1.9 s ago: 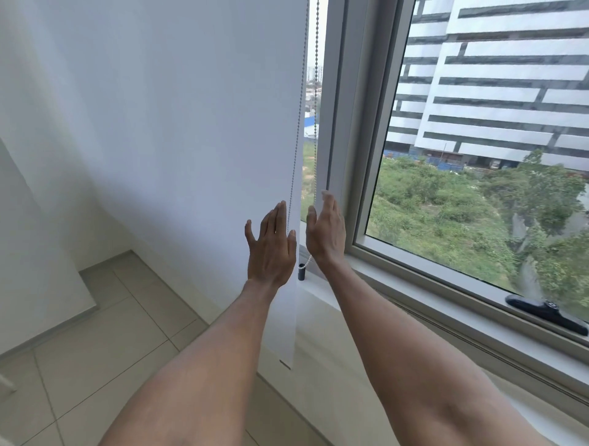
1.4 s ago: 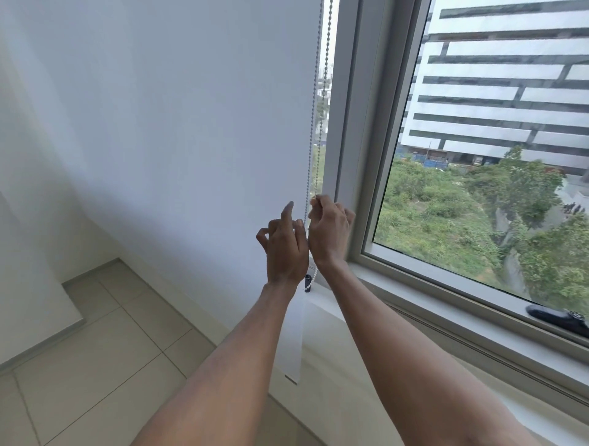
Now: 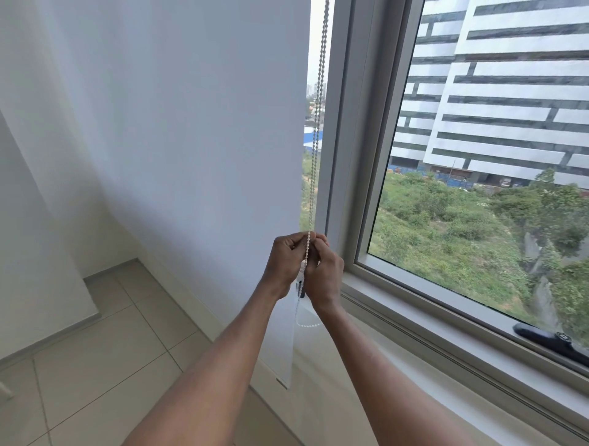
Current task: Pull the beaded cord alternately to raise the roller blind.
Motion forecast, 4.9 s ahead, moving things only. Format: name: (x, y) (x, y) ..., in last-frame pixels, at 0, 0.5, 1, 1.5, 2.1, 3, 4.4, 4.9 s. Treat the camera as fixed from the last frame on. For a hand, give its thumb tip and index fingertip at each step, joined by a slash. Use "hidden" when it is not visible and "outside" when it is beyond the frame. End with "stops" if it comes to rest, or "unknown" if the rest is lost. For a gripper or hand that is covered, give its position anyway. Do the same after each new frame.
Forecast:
white beaded cord loop: (313, 170) (311, 177) (319, 174) (314, 174) (312, 164) (312, 156) (316, 153) (311, 152)
white roller blind: (193, 152) (189, 153) (194, 149) (196, 145) (191, 139) (193, 142) (193, 146) (188, 140)
left hand: (309, 237)/(322, 241) (309, 269)/(317, 275) (316, 206)/(331, 209) (308, 210)/(317, 226) (315, 225)/(322, 239) (314, 210)/(321, 218) (308, 169)/(325, 173) (305, 188)/(314, 207)
right hand: (315, 248)/(305, 246) (315, 285)/(302, 281) (315, 289)/(306, 295) (310, 301)/(298, 295) (329, 217)/(322, 213) (313, 198)/(307, 208) (312, 274)/(305, 280) (337, 234)/(319, 231)

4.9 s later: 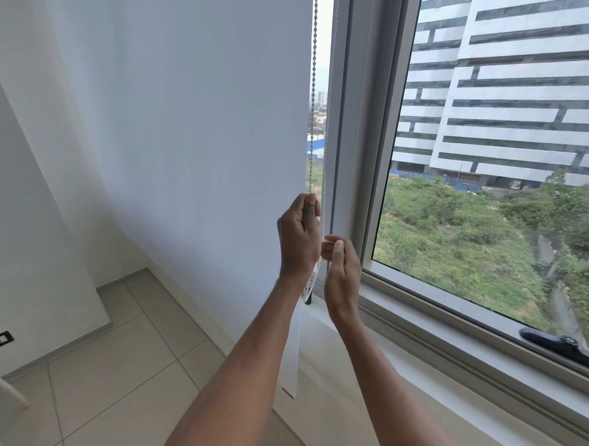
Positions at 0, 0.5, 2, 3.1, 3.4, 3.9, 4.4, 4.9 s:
white beaded cord loop: (311, 166) (317, 184) (315, 127) (317, 158) (316, 169) (316, 136) (310, 172) (317, 156)
white roller blind: (198, 156) (199, 151) (206, 144) (211, 140) stops
left hand: (307, 198)/(316, 216) (311, 224)/(318, 243) (310, 138)/(319, 159) (314, 240)/(326, 256) (304, 246)/(320, 261) (311, 148)/(332, 154) (309, 190)/(317, 208) (313, 228)/(319, 245)
right hand: (339, 241)/(322, 238) (319, 130)/(302, 139) (313, 243)/(306, 253) (321, 172)/(313, 187) (317, 204)/(312, 217) (316, 244)/(311, 257) (311, 277)/(303, 284) (318, 168)/(302, 170)

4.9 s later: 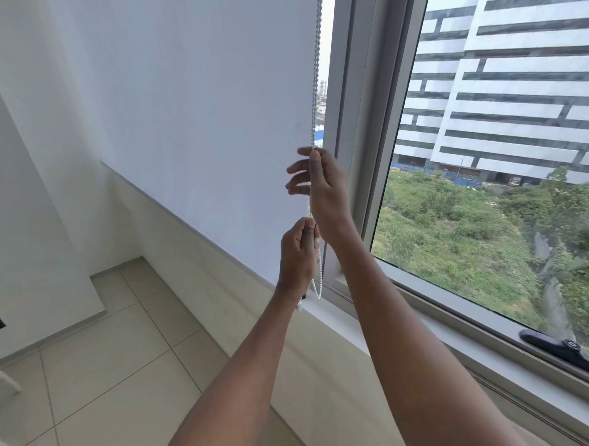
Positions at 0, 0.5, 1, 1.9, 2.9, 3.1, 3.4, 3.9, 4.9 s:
white beaded cord loop: (314, 144) (316, 148) (316, 164) (302, 158) (309, 157) (309, 160) (305, 191) (308, 124) (310, 152)
white roller blind: (198, 120) (198, 112) (197, 99) (195, 93) (191, 82) (192, 79) (185, 77) (186, 76) (190, 57)
left hand: (308, 222)/(314, 241) (311, 236)/(322, 253) (298, 184)/(319, 182) (296, 178)/(304, 199) (289, 235)/(310, 246) (289, 194)/(309, 194) (305, 83)/(329, 96) (305, 137)/(315, 158) (302, 238)/(322, 250)
right hand: (315, 157)/(297, 158) (316, 166)/(306, 179) (316, 241)/(307, 249) (307, 269)/(294, 261) (308, 186)/(300, 201) (308, 213)/(299, 226) (305, 223)/(298, 239) (298, 255)/(293, 270) (310, 170)/(304, 189)

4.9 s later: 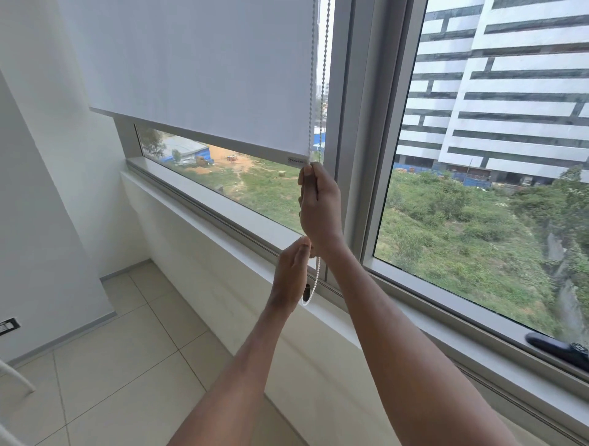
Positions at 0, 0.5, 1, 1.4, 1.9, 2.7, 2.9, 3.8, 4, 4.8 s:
white beaded cord loop: (310, 156) (302, 159) (302, 146) (298, 159) (300, 194) (300, 164) (300, 94) (305, 148) (307, 144) (317, 145)
white roller blind: (193, 68) (192, 51) (190, 46) (185, 41) (180, 29) (171, 8) (169, 6) outside outside outside
left hand: (304, 241)/(323, 252) (294, 154)/(319, 159) (301, 157)/(310, 178) (296, 189)/(304, 210) (298, 216)/(305, 237) (280, 146)/(300, 141) (292, 105)/(315, 113) (302, 201)/(311, 220) (304, 211)/(311, 230) (293, 215)/(311, 217)
right hand: (310, 174)/(304, 193) (299, 240)/(299, 257) (295, 262)/(292, 274) (311, 250)/(292, 241) (302, 120)/(293, 143) (302, 218)/(295, 233) (295, 217)/(288, 233) (316, 242)/(305, 231) (313, 161)/(300, 157) (316, 176)/(310, 191)

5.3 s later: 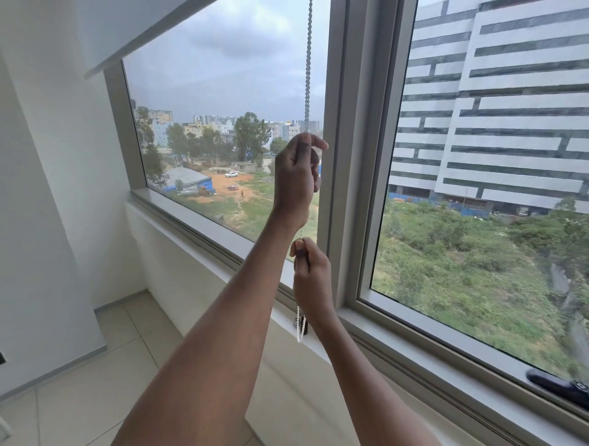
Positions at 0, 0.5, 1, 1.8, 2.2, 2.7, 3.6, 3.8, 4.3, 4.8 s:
white beaded cord loop: (306, 131) (302, 169) (302, 146) (305, 176) (300, 138) (299, 180) (305, 180) (315, 175) (305, 209) (303, 162)
white roller blind: (121, 23) (115, 9) (104, 5) (93, 14) (102, 21) (97, 29) hidden hidden hidden hidden
left hand: (302, 140)/(322, 151) (300, 192)/(309, 210) (300, 225)/(306, 244) (290, 193)/(311, 196) (301, 149)/(312, 169) (300, 197)/(308, 217) (307, 265)/(316, 279) (298, 254)/(317, 246) (305, 114)/(320, 126) (302, 171)/(309, 190)
right hand: (302, 247)/(297, 262) (296, 285)/(286, 294) (301, 153)/(287, 167) (305, 251)/(302, 267) (300, 258)/(300, 278) (297, 294)/(290, 311) (307, 208)/(301, 224) (314, 237)/(309, 247) (305, 264)/(300, 276) (292, 301)/(280, 311)

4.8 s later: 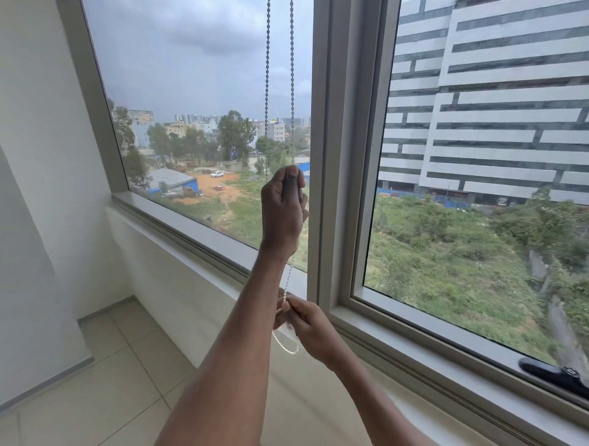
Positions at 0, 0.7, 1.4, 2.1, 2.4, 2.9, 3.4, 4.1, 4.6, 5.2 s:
white beaded cord loop: (293, 161) (291, 150) (298, 184) (289, 179) (290, 188) (291, 208) (300, 186) (294, 172) (278, 182) (252, 204)
left hand: (292, 170)/(300, 190) (293, 231)/(301, 250) (274, 212)/(296, 212) (287, 189)/(295, 208) (288, 231)/(296, 248) (290, 253)/(296, 270) (287, 279)/(307, 289) (291, 178)/(304, 196) (279, 190)/(292, 208) (253, 238)/(266, 254)
right hand: (286, 304)/(274, 315) (290, 160)/(279, 180) (298, 267)/(300, 285) (289, 316)/(286, 330) (294, 319)/(279, 305) (291, 162)/(279, 175) (303, 223)/(298, 239) (295, 271)/(293, 288) (302, 275)/(289, 283) (277, 306)/(272, 309)

